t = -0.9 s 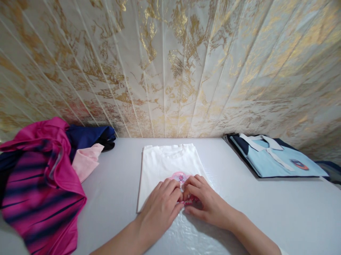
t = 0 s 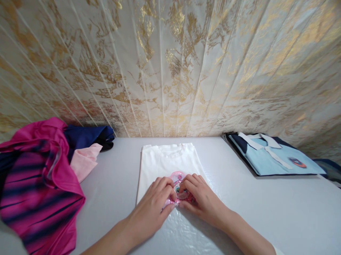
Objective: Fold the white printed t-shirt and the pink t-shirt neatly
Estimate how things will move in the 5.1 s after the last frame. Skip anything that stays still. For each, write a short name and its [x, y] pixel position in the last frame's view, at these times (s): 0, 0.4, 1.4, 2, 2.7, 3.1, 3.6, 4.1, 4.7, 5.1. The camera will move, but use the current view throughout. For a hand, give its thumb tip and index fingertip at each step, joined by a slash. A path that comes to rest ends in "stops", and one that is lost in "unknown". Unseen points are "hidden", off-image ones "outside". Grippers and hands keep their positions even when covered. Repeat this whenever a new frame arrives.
left hand: [173, 204]/[177, 203] [170, 200]/[177, 204] [168, 209]/[172, 207] [170, 202]/[172, 206] [170, 201]/[171, 206] [160, 197]/[169, 192] [170, 202]/[171, 190] [179, 226]/[188, 197] [182, 227]/[189, 199] [181, 227]/[188, 200]
right hand: [179, 202]/[181, 197] [177, 202]/[180, 195] [174, 200]/[175, 200] [177, 203]/[176, 203] [178, 201]/[177, 202] [171, 207]/[171, 188] [178, 202]/[174, 178] [188, 192]/[181, 172] [187, 203]/[179, 187] [187, 199]/[178, 190]

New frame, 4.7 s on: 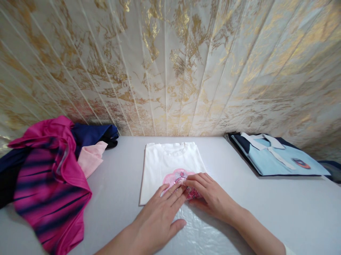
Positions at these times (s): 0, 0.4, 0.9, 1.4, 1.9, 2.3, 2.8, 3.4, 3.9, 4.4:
left hand: [185, 223]/[191, 196] [183, 223]/[190, 197] [182, 221]/[192, 195] [191, 201]/[190, 199] [190, 194]/[191, 198] [186, 188]/[189, 178] [200, 218]/[198, 186] [170, 192]/[174, 174] [162, 189]/[169, 173] [168, 196]/[166, 200]
right hand: [189, 200]/[182, 185] [189, 196]/[181, 188] [197, 187]/[188, 185] [202, 198]/[196, 196] [196, 194]/[195, 194] [193, 190]/[189, 179] [203, 178]/[195, 168] [192, 188]/[184, 176] [171, 191]/[169, 171] [179, 192]/[165, 179]

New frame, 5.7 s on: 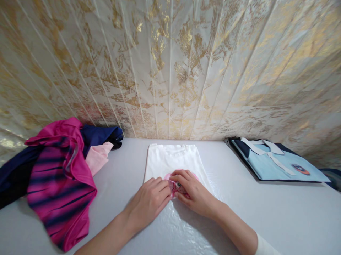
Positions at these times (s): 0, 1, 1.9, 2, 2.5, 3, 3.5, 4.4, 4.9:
left hand: [171, 195]/[170, 199] [161, 191]/[169, 193] [161, 189]/[172, 177] [169, 193]/[175, 176] [167, 188]/[176, 177] [174, 205]/[176, 180] [175, 213]/[178, 186] [171, 202]/[177, 174] [148, 197]/[168, 188]
right hand: [179, 193]/[169, 182] [176, 191]/[168, 179] [178, 186]/[172, 171] [179, 185]/[175, 169] [180, 184]/[175, 171] [182, 183]/[177, 169] [186, 198]/[181, 176] [192, 188]/[186, 172] [207, 194]/[189, 187]

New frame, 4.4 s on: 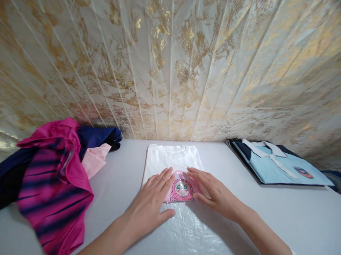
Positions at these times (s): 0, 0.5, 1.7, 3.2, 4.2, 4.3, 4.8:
left hand: [171, 207]/[177, 178] [147, 202]/[168, 191] [156, 177]/[154, 180] [163, 202]/[170, 187] [168, 206]/[172, 188] stops
right hand: [193, 192]/[186, 175] [208, 198]/[189, 191] [201, 173]/[200, 176] [173, 184]/[168, 173] [173, 172]/[167, 173] [171, 173]/[166, 174] [177, 180]/[171, 169]

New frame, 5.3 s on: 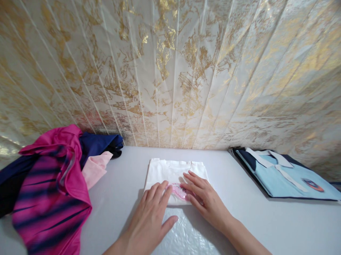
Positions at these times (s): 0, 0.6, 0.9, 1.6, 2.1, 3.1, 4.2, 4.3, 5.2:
left hand: [172, 213]/[173, 189] [175, 198]/[176, 184] [174, 197]/[175, 184] [171, 188]/[175, 188] [170, 188]/[176, 187] [170, 188]/[175, 182] [187, 213]/[193, 197] [189, 207]/[193, 198] [189, 193]/[191, 191]
right hand: [189, 195]/[180, 185] [189, 198]/[179, 189] [189, 197]/[179, 190] [190, 199]/[179, 192] [190, 199]/[179, 192] [191, 195]/[184, 184] [198, 193]/[191, 194] [199, 192]/[192, 191] [198, 191]/[192, 185]

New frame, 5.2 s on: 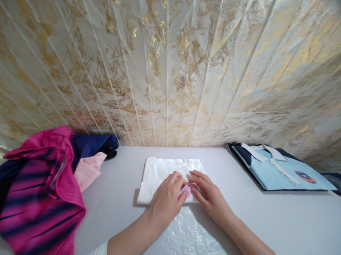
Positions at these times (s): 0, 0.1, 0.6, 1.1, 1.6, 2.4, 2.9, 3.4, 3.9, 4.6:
left hand: [185, 190]/[187, 189] [185, 191]/[188, 187] [185, 191]/[187, 189] [185, 190]/[188, 190] [186, 191]/[193, 187] [189, 192]/[196, 191] stops
right hand: [194, 188]/[189, 183] [195, 188]/[188, 182] [194, 189]/[187, 184] [195, 188]/[189, 183] [200, 189]/[195, 187] [205, 190]/[195, 189] [200, 187]/[192, 185] [200, 187]/[192, 186] [202, 188]/[192, 183] [203, 189]/[192, 185]

